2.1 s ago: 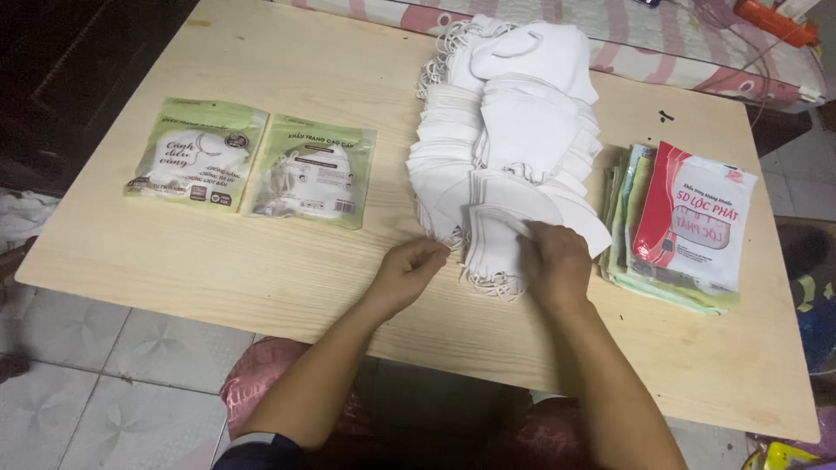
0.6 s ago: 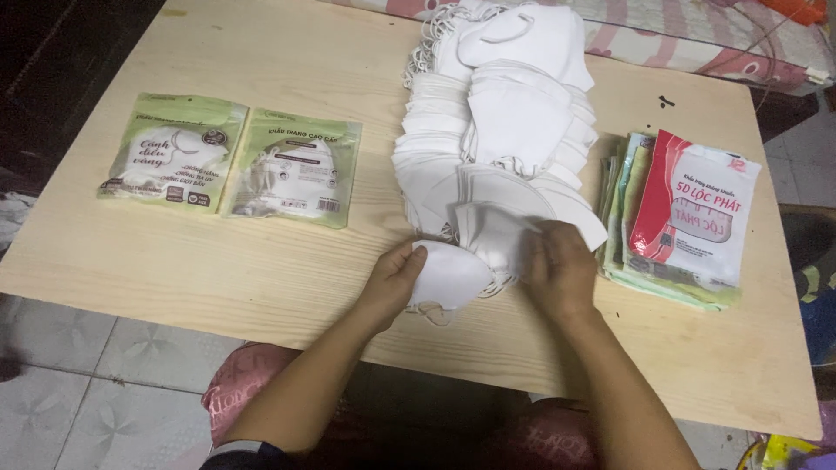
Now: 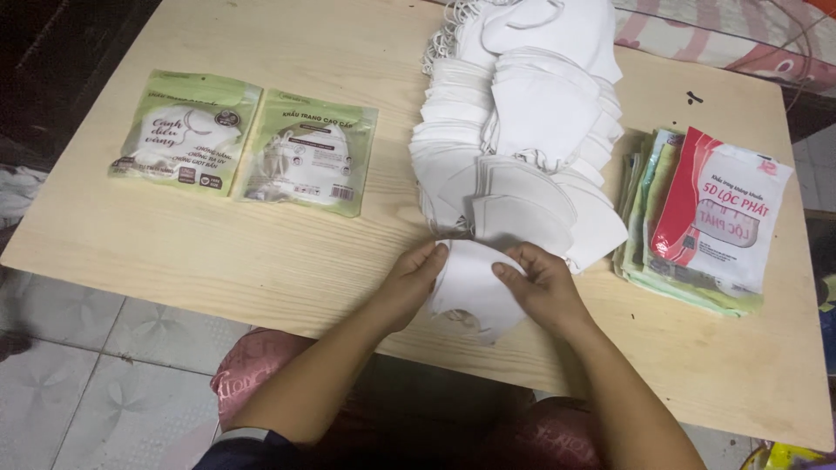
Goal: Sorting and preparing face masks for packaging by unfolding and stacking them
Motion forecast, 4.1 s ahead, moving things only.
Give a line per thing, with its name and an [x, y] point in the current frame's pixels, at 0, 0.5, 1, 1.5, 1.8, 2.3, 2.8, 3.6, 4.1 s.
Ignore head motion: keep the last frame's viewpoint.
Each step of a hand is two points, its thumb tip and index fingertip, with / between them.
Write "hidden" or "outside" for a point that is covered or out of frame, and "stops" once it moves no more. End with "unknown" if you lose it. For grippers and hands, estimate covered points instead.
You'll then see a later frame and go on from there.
stack of white face masks: [468, 285] [469, 288] [470, 283] [455, 272] [470, 285] [463, 287] [465, 282] [460, 278] [469, 282]
white face mask: [475, 287] [474, 291] [472, 281] [455, 269] hidden hidden hidden hidden hidden
white face mask: [517, 222] [517, 222] [512, 230] [532, 247] [478, 285] [466, 286] [466, 279] [460, 275] hidden
white face mask: hidden hidden hidden hidden [515, 222] [515, 222] [509, 231] [537, 246] [474, 279]
left hand: [443, 245]/[465, 254] [451, 249]/[470, 263] [445, 249]/[461, 253] [434, 244]/[448, 244] [440, 240]/[458, 242] [449, 251]/[462, 260] [444, 251]/[457, 252] [435, 240]/[451, 241] [432, 236]/[455, 243]
right hand: [493, 267]/[494, 265] [488, 273]/[488, 270] [523, 241]/[548, 210] [569, 239]/[577, 232] [497, 267]/[497, 264] [480, 270]/[482, 265] [527, 241]/[544, 214] [576, 235]/[584, 227] [498, 262]/[501, 257]

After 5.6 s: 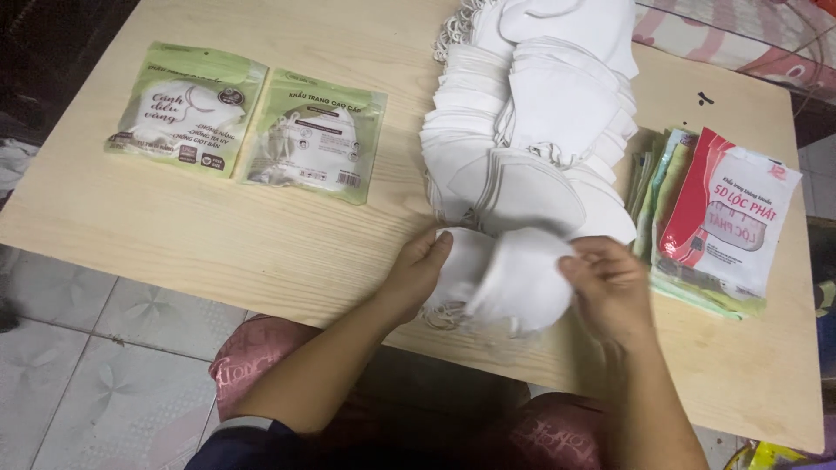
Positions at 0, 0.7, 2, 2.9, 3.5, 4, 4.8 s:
stack of white face masks: [457, 272] [477, 276] [479, 277] [466, 273] [477, 272] stops
white face mask: [522, 279] [483, 273] [482, 274] hidden hidden hidden hidden
white face mask: [536, 198] [536, 198] [536, 198] [511, 256] [481, 267] [482, 268] hidden
white face mask: hidden hidden hidden [536, 193] [536, 193] [529, 199] [498, 260]
right hand: [560, 259]/[569, 245] [503, 257]/[510, 247] [533, 226]/[552, 211] [517, 268]/[527, 252] [509, 232]/[531, 220] [539, 228]/[577, 184] [516, 267]/[521, 231]

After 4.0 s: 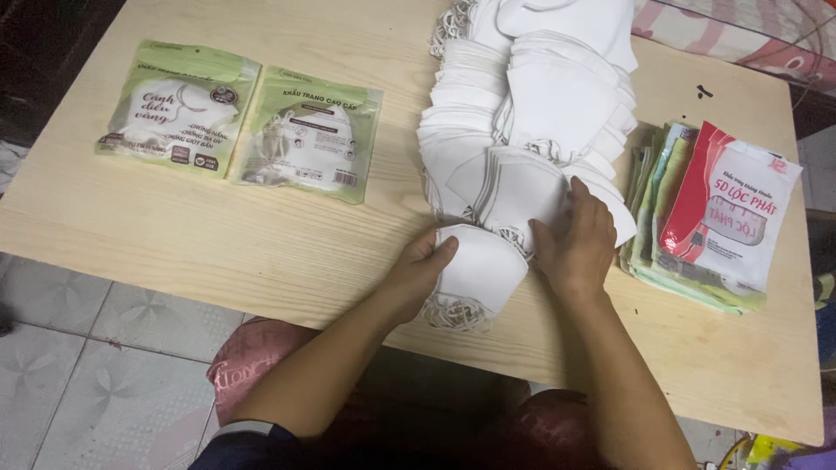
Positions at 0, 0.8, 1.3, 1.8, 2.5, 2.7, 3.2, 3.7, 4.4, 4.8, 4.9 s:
white face mask: [528, 196] [497, 258] [480, 263] [481, 264] [468, 261] hidden hidden hidden hidden hidden hidden
white face mask: hidden [531, 189] [531, 189] [525, 193] [559, 215] [506, 253] [481, 263] [477, 264] hidden hidden hidden
white face mask: hidden hidden hidden hidden hidden [530, 183] [522, 192] [563, 201] [490, 265] stops
left hand: [455, 237]/[468, 233] [451, 233]/[464, 229] [452, 236]/[463, 230] [443, 237]/[443, 208] [458, 235]/[468, 235] [451, 226]/[464, 229] [454, 237]/[462, 248] [457, 233]/[468, 246] [457, 235]/[470, 238] stops
right hand: [538, 225]/[576, 180] [515, 265]/[519, 228] [482, 267]/[491, 233] [550, 220]/[579, 193] [604, 219]/[614, 213] [536, 235]/[545, 227] [539, 220]/[575, 189] [594, 214]/[607, 214] [510, 253]/[517, 250] [543, 223]/[576, 191] [543, 224]/[576, 190]

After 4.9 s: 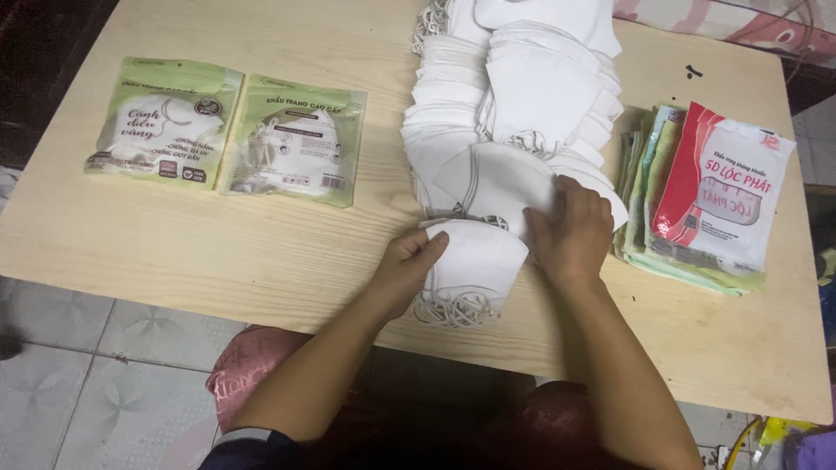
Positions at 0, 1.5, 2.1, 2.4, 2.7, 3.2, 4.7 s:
stack of white face masks: [472, 266] [468, 266] [460, 261] [453, 258] [465, 259] stops
white face mask: [512, 185] [470, 261] [463, 253] hidden hidden hidden hidden
white face mask: hidden [509, 184] [543, 196] [519, 222] [470, 251] [470, 254] hidden
white face mask: hidden hidden hidden hidden [517, 178] [515, 185] [478, 260]
left hand: [443, 235]/[453, 234] [443, 235]/[452, 237] [436, 230]/[445, 220] [424, 229]/[438, 228] [420, 217]/[442, 215] [433, 225]/[448, 223] [427, 219]/[446, 221]
right hand: [532, 216]/[563, 180] [531, 213]/[560, 181] [596, 195]/[609, 192] [566, 216]/[573, 212] [512, 231]/[516, 231] [537, 211]/[566, 175] [509, 246]/[513, 236]

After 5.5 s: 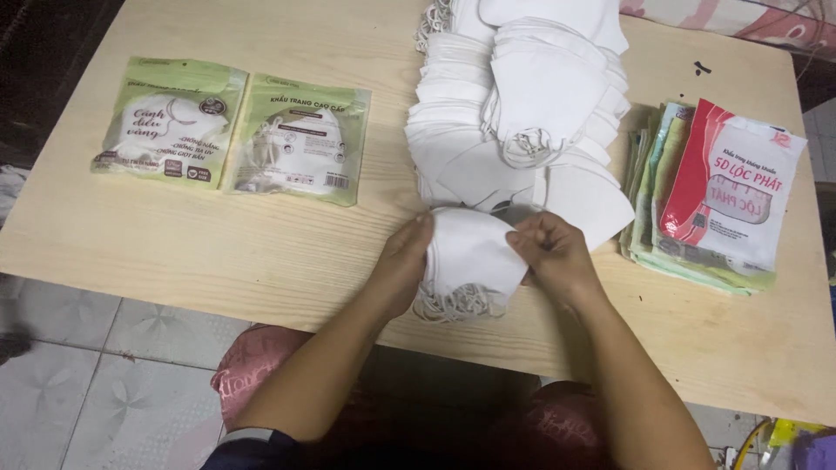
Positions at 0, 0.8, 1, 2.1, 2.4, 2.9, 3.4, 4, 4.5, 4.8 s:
white face mask: [587, 201] [570, 207] [571, 212] [483, 262] [539, 251] [479, 270] [470, 256] [471, 254] hidden hidden
white face mask: hidden hidden hidden hidden hidden [571, 195] [552, 218] [587, 238] [504, 265] [494, 264]
left hand: [426, 212]/[446, 213] [438, 239]/[423, 193] [439, 238]/[452, 218] [442, 223]/[455, 244] [442, 219]/[456, 241] [454, 236]/[461, 243] [439, 229]/[445, 223] [438, 232]/[450, 214] [431, 223]/[450, 228] [446, 229]/[462, 234]
right hand: [512, 238]/[517, 232] [593, 211]/[609, 198] [606, 203]/[607, 199] [513, 233]/[518, 227] [579, 219]/[583, 216] [505, 240]/[505, 233] [563, 221]/[583, 198] [631, 232]/[650, 212] [530, 242]/[534, 231] [522, 245]/[527, 232]

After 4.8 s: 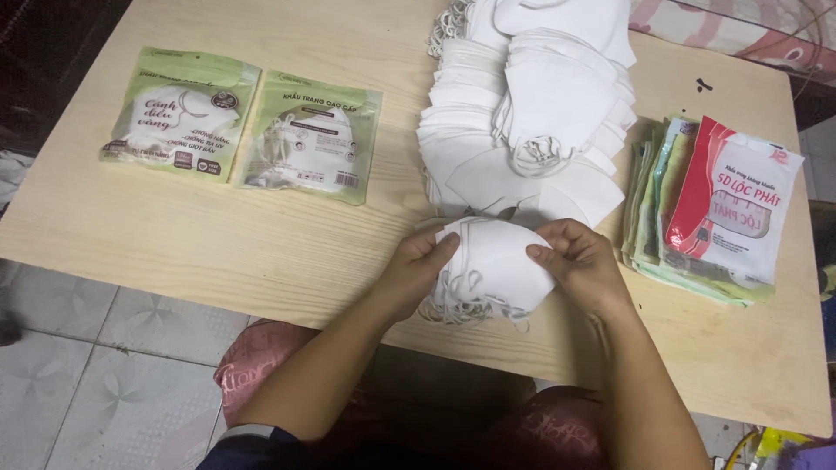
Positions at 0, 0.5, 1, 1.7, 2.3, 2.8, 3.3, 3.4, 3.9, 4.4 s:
white face mask: [502, 266] [527, 264] [496, 264] [489, 267] [487, 269] [491, 269] hidden hidden hidden hidden
white face mask: hidden hidden hidden [491, 181] [486, 177] [527, 207] [494, 285] [489, 284] [488, 272] [490, 268]
left hand: [457, 230]/[472, 236] [453, 226]/[469, 227] [460, 234]/[472, 238] [464, 240]/[471, 227] [462, 248]/[468, 224] [465, 260]/[479, 254] [460, 231]/[475, 261] [480, 249]/[475, 269] [457, 243]/[467, 240] [462, 239]/[468, 237]
right hand: [529, 249]/[534, 236] [558, 245]/[568, 231] [526, 246]/[533, 240] [511, 248]/[518, 237] [495, 193]/[481, 153] [528, 196]/[519, 179] [505, 276]/[501, 250] [489, 263]/[486, 241] [554, 238]/[583, 204] [597, 233]/[611, 213]

